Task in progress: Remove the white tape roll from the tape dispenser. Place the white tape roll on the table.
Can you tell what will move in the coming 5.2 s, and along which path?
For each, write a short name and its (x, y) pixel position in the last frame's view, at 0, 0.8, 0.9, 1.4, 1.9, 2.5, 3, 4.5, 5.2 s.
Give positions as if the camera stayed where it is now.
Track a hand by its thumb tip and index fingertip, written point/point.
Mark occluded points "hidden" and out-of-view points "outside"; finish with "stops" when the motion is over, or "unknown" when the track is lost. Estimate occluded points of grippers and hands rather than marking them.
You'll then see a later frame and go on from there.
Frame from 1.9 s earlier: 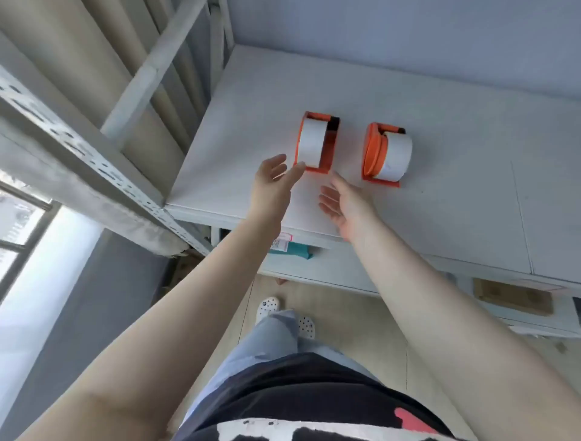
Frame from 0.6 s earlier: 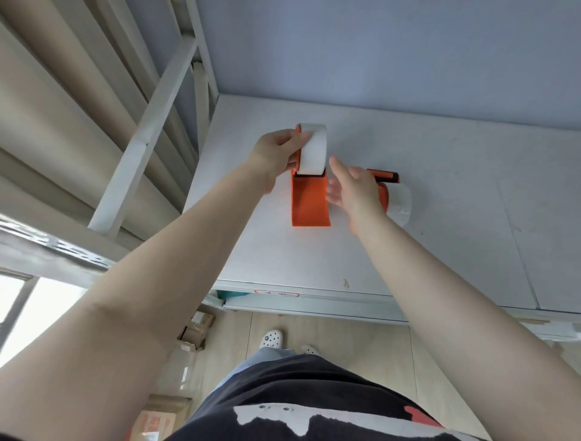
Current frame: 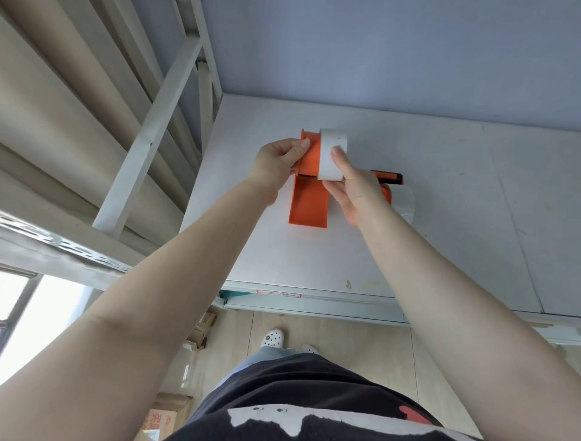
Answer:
orange tape dispenser: (309, 182) (315, 186) (316, 185) (317, 189) (324, 193) stops
white tape roll: (333, 155) (352, 172) (354, 174) (357, 195) (359, 286) outside outside outside outside
left hand: (308, 144)/(312, 153) (313, 153)/(313, 162) (315, 153)/(313, 163) (320, 168)/(295, 168) (340, 281)/(326, 274) outside outside outside outside
right hand: (330, 149)/(327, 158) (346, 163)/(351, 177) (348, 165)/(352, 177) (349, 192)/(351, 201) (368, 294)/(372, 275) outside outside outside outside

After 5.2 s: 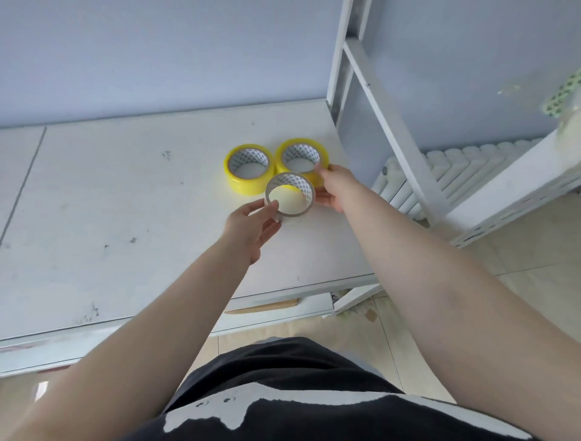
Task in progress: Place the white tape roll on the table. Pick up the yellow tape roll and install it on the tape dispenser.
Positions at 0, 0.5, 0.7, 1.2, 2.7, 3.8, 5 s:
white tape roll: (290, 195) (299, 147) (330, 140) (329, 161) hidden hidden hidden
yellow tape roll: (302, 161) (329, 184) (332, 208) (332, 228) outside outside outside
left hand: (277, 204)/(271, 203) (287, 153)/(288, 158) (320, 142)/(315, 151) (319, 156)/(310, 171) outside outside outside
right hand: (312, 163)/(313, 169) (339, 199)/(339, 196) (342, 222)/(344, 219) (344, 243)/(343, 238) outside outside outside

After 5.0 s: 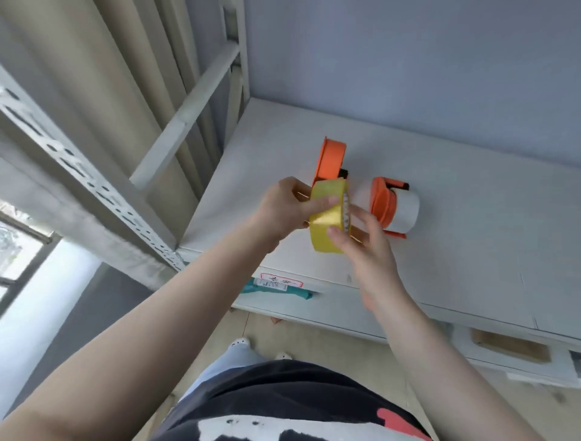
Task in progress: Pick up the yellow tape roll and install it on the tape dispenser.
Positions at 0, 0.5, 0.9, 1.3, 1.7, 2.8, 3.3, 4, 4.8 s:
orange tape dispenser: (330, 164) (328, 185) (323, 213) (319, 219) (322, 212) (316, 218) (310, 226) (303, 232) (295, 220)
yellow tape roll: (330, 216) (352, 179) (330, 172) (332, 178) (319, 205) (310, 222) (302, 231) (287, 236) (272, 233)
left hand: (338, 196)/(316, 197) (328, 145)/(332, 162) (329, 150)/(336, 166) (330, 162)/(341, 176) (312, 198)/(326, 205) (320, 198)/(315, 214) (312, 206)/(300, 224) (302, 206)/(287, 231) (287, 212)/(280, 227)
right hand: (326, 229)/(342, 204) (356, 167)/(365, 168) (332, 163)/(341, 158) (332, 170)/(340, 167) (324, 196)/(343, 179) (328, 194)/(333, 202) (341, 206)/(339, 213) (326, 167)/(321, 188) (341, 160)/(340, 165)

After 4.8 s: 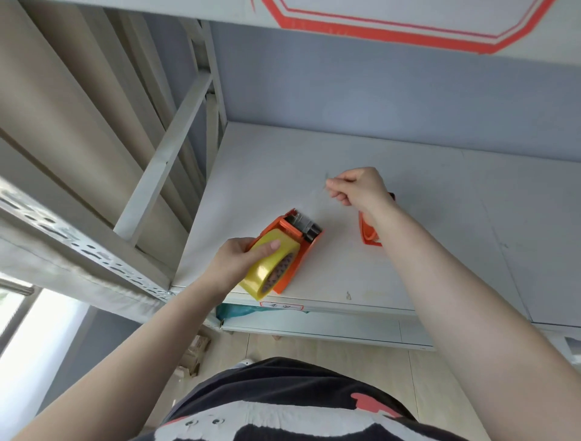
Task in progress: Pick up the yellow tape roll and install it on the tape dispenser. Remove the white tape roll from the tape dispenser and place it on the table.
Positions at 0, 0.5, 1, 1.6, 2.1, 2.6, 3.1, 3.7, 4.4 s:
orange tape dispenser: (290, 246) (263, 240) (259, 177) (281, 166) (295, 198) (297, 200) (297, 201) (298, 194) (298, 194)
orange tape dispenser: (369, 229) (369, 229) (369, 229) (369, 229) (369, 229) (369, 229) (369, 229) (369, 229) (386, 216)
yellow tape roll: (269, 265) (228, 260) (231, 197) (273, 181) (290, 205) (294, 204) (294, 203) (292, 198) (292, 198)
left hand: (282, 243)/(276, 256) (220, 240)/(225, 261) (208, 171)/(236, 182) (278, 154)/(282, 167) (297, 183)/(300, 196) (302, 172)/(300, 196) (295, 175)/(291, 196) (330, 221)/(332, 210) (387, 234)/(382, 243)
right hand: (328, 181)/(327, 186) (366, 137)/(366, 144) (307, 219)/(310, 214) (287, 225)/(276, 230) (282, 245)/(282, 245) (285, 246)/(286, 249) (287, 248)/(286, 254) (377, 257)/(375, 261) (397, 238)/(399, 237)

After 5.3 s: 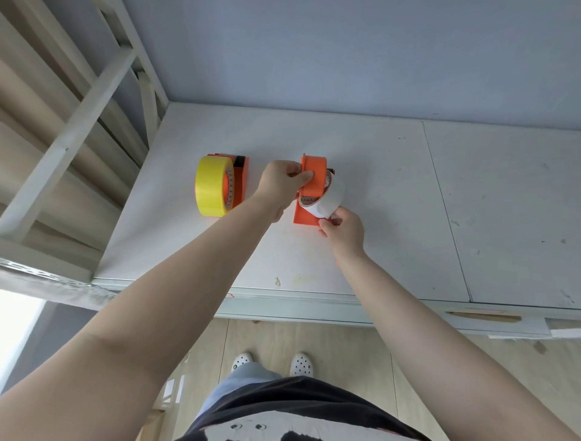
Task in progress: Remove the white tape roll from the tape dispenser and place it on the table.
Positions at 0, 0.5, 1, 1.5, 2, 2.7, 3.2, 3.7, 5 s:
orange tape dispenser: (311, 188) (309, 172) (312, 172) (309, 173) (313, 191) stops
white tape roll: (323, 195) (317, 195) (323, 196) (325, 200) (327, 230) (342, 408) outside outside outside
left hand: (309, 173)/(307, 171) (310, 133)/(301, 137) (311, 147)/(304, 134) (311, 143)/(301, 129) (306, 238)/(303, 230) (358, 408)/(326, 398) outside outside outside
right hand: (326, 222)/(321, 217) (314, 220)/(316, 219) (317, 210)/(320, 208) (328, 210)/(326, 209) (334, 231)/(330, 239) (342, 411)/(352, 438) outside outside outside

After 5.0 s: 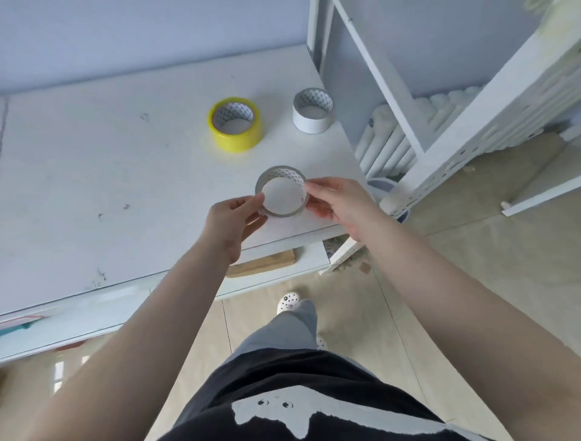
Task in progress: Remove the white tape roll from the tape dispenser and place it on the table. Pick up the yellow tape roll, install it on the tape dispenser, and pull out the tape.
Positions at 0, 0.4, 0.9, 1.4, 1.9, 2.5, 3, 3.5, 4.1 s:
white tape roll: (281, 192) (221, 163) (214, 110) (270, 116) (270, 120) (270, 120) hidden hidden hidden
yellow tape roll: (235, 124) (236, 124) (272, 147) (302, 179) (301, 189) (207, 362) outside outside outside
left hand: (263, 198)/(263, 206) (205, 172)/(206, 176) (202, 120)/(204, 126) (256, 109)/(252, 126) (277, 184)/(283, 195) (197, 365)/(207, 351) outside outside outside
right hand: (306, 184)/(303, 186) (252, 119)/(267, 120) (291, 154)/(286, 156) (323, 181)/(317, 186) (321, 197)/(314, 204) (218, 367)/(220, 352) outside outside outside

